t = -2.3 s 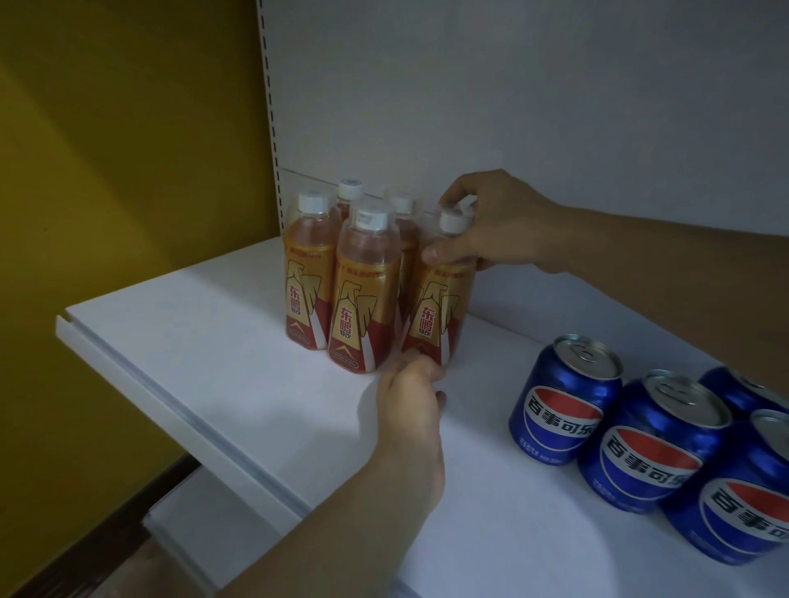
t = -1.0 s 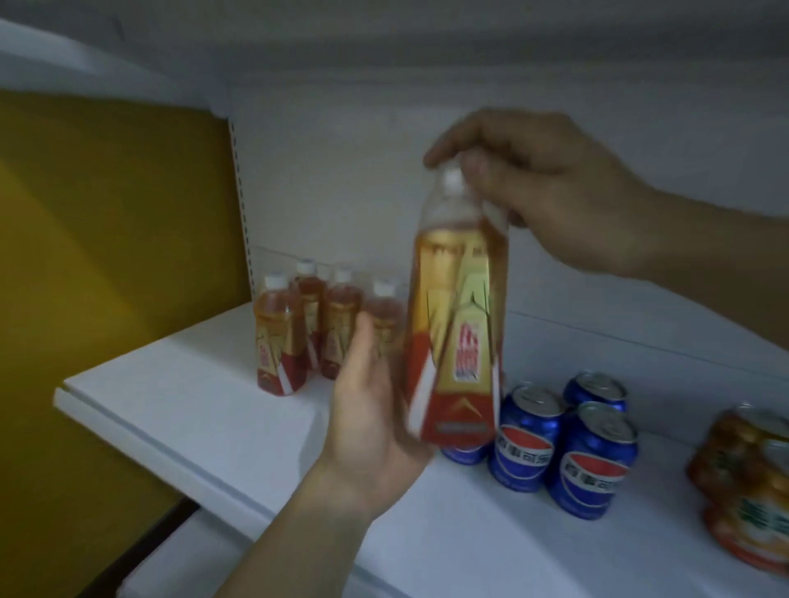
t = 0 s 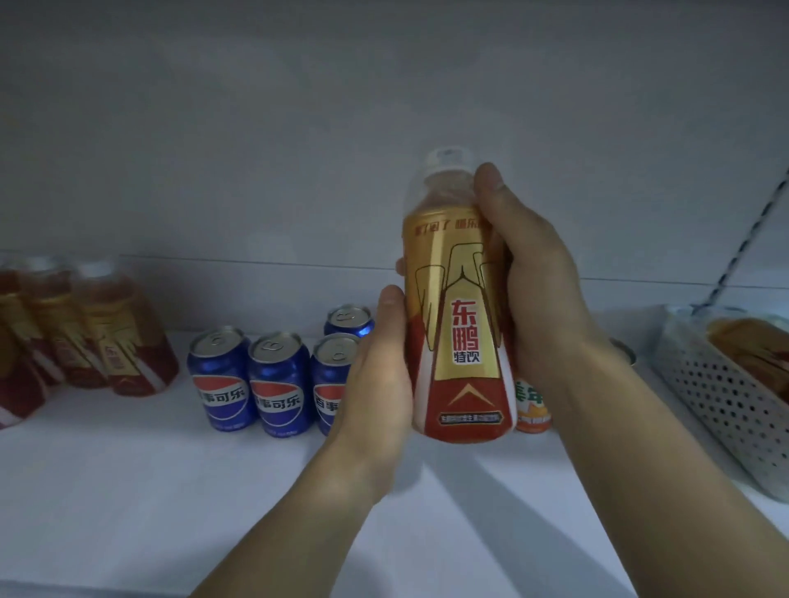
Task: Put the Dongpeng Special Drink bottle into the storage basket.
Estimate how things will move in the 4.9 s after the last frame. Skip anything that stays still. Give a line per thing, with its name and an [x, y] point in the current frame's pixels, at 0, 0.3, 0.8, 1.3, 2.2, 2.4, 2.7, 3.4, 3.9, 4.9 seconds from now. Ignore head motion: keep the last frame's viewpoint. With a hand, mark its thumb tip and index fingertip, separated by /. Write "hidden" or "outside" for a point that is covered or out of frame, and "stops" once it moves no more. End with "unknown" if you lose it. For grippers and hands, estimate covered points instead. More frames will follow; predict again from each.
gold and red Dongpeng drink bottle: [457, 306] [465, 303] [471, 306] [480, 309] [469, 311] [469, 316] [464, 312] stops
left hand: [401, 290]/[465, 295] [423, 295]/[474, 290] [416, 283]/[470, 295] [433, 285]/[492, 295] [419, 296]/[470, 297] [420, 295]/[475, 300] [423, 292]/[471, 298] [418, 285]/[480, 297] [417, 291]/[476, 295] [421, 294]/[468, 292]
right hand: [473, 182]/[430, 210] [493, 173]/[428, 213] [490, 171]/[453, 196] [505, 173]/[463, 205] [496, 180]/[449, 205] [482, 193]/[448, 208] [505, 177]/[454, 201] [480, 195]/[456, 201] [483, 199]/[445, 204] [482, 197]/[461, 187]

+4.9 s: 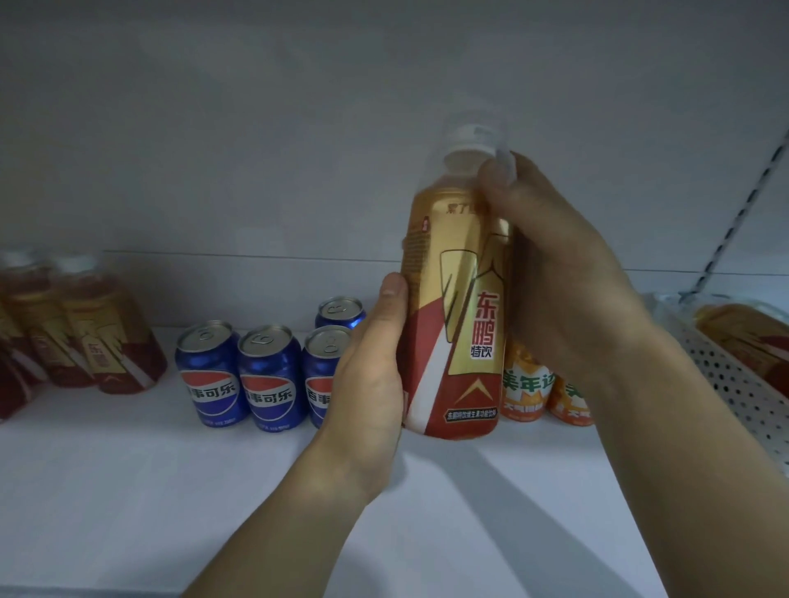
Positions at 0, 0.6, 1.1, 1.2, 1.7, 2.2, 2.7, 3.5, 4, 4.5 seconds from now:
gold and red Dongpeng drink bottle: [457, 293] [423, 289] [457, 305] [447, 301] [438, 292] [403, 235] [410, 258] [201, 288] [52, 308] outside
left hand: [412, 280]/[460, 280] [379, 271]/[468, 277] [391, 265]/[485, 322] [383, 265]/[474, 326] [373, 256]/[450, 284] [376, 284]/[382, 227] [368, 274]/[402, 229] unknown
right hand: [473, 182]/[452, 173] [452, 198]/[440, 179] [460, 222]/[445, 233] [457, 224]/[441, 232] [453, 225]/[438, 228] [445, 281]/[440, 199] [440, 300]/[457, 211] unknown

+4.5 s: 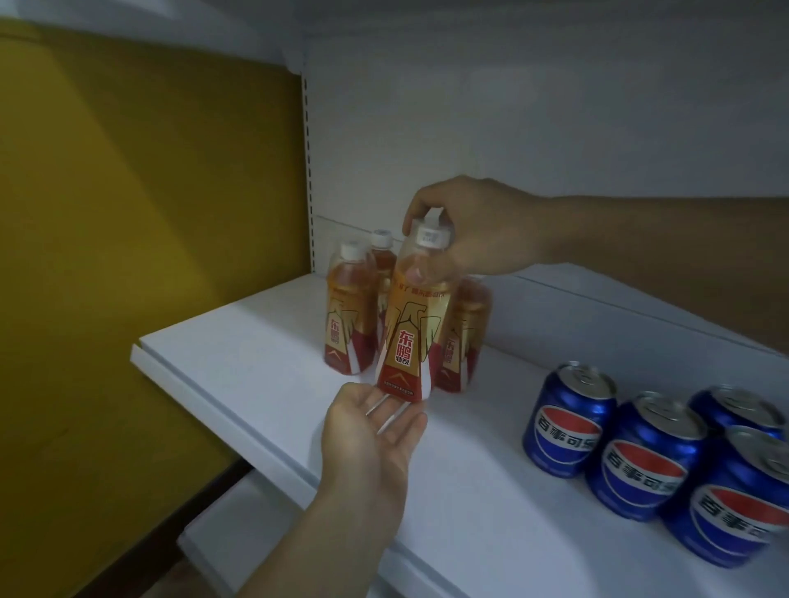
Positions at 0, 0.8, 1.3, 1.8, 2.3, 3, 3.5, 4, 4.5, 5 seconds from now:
gold and red Dongpeng drink bottle: [415, 321] [391, 331] stops
gold and red Dongpeng drink bottle: [424, 308] [424, 308] [424, 308] [440, 228] [762, 323] outside outside outside outside outside
left hand: [373, 387]/[395, 381] [380, 381]/[388, 364] [383, 379]/[381, 368] [388, 383]/[389, 371] [625, 323]/[751, 343] outside outside outside outside outside
right hand: [404, 277]/[406, 235] [372, 294]/[382, 247] [400, 227]/[409, 223] [450, 143]/[447, 143] outside/[769, 92] outside outside outside outside outside

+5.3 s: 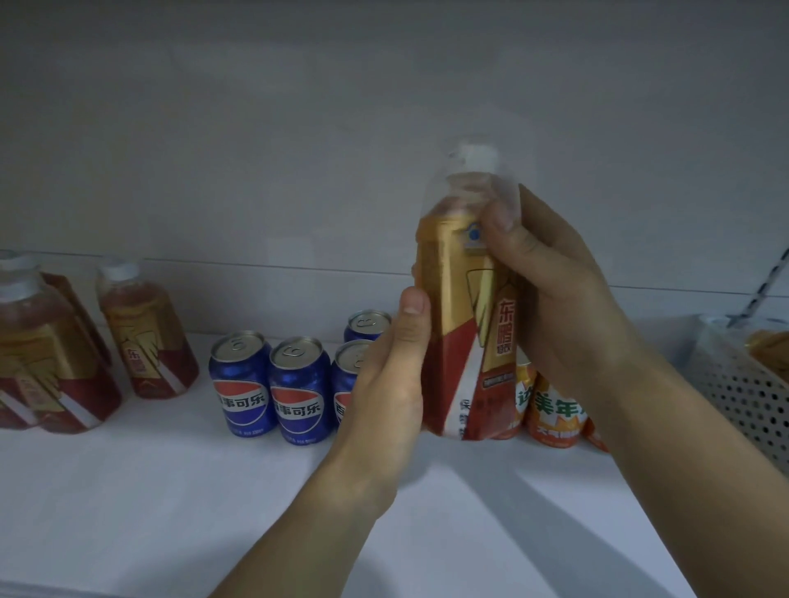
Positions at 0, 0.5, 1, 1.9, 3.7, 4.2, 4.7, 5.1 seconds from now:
gold and red Dongpeng drink bottle: [470, 305] [465, 308] [447, 306] [434, 306] [452, 343] [436, 299] [430, 276] [379, 257]
left hand: [430, 294]/[464, 294] [427, 303]/[461, 294] [388, 299]/[454, 301] [378, 291]/[445, 291] [435, 312]/[469, 316] [460, 355]/[425, 275] [434, 347]/[411, 258] [381, 329]/[343, 233]
right hand: [477, 215]/[450, 208] [483, 207]/[454, 197] [478, 227]/[451, 197] [471, 232]/[459, 190] [474, 236]/[458, 238] [467, 275]/[469, 200] [473, 313]/[466, 195] [369, 316]/[362, 124]

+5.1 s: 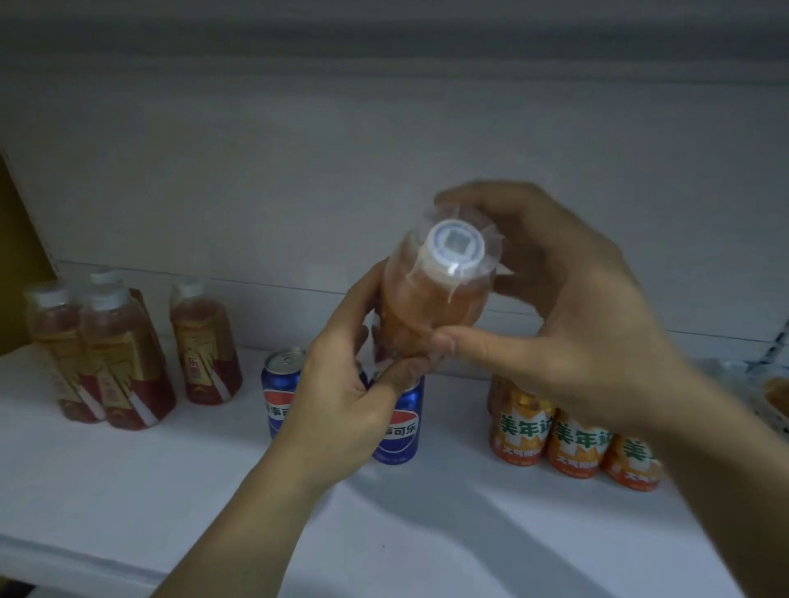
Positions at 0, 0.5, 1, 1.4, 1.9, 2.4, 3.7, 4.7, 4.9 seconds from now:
gold and red Dongpeng drink bottle: [432, 293] [242, 286] [153, 238] [112, 217] [131, 289] [155, 315] hidden [158, 321] [158, 321]
gold and red Dongpeng drink bottle: [64, 356] [64, 356] [64, 356] [64, 356] [64, 356] [64, 356] [42, 338] [432, 337] [475, 341]
left hand: [428, 352]/[399, 271] [275, 325]/[251, 262] [106, 330]/[100, 316] [135, 380]/[86, 389] [151, 393]/[109, 411] [150, 394]/[110, 409] [25, 385]/[52, 404] [412, 317]/[446, 304] [444, 313]/[495, 312]
right hand: [429, 341]/[436, 200] [223, 206]/[209, 168] unknown

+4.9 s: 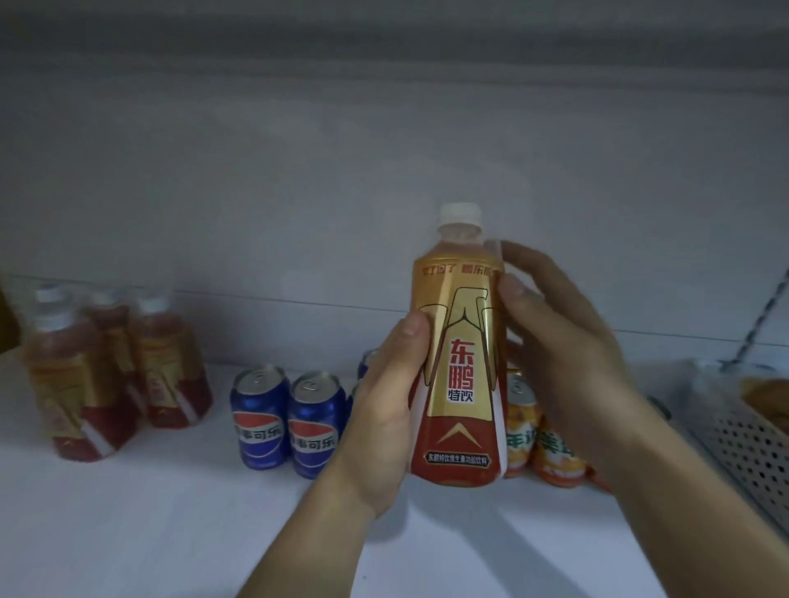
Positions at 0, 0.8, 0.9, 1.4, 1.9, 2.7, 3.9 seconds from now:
gold and red Dongpeng drink bottle: [459, 355] [496, 370] [494, 372] [493, 356] [500, 366] [494, 365] [491, 386]
left hand: [425, 328]/[478, 325] [456, 334]/[524, 344] [458, 339]/[515, 343] [483, 342]/[478, 343] [483, 338]/[516, 345] [463, 347]/[505, 339] [470, 333]/[508, 349]
right hand: [503, 275]/[479, 254] [511, 274]/[481, 271] [507, 274]/[477, 272] [539, 266]/[476, 288] [522, 269]/[486, 270] [531, 269]/[501, 237] [530, 282]/[491, 279]

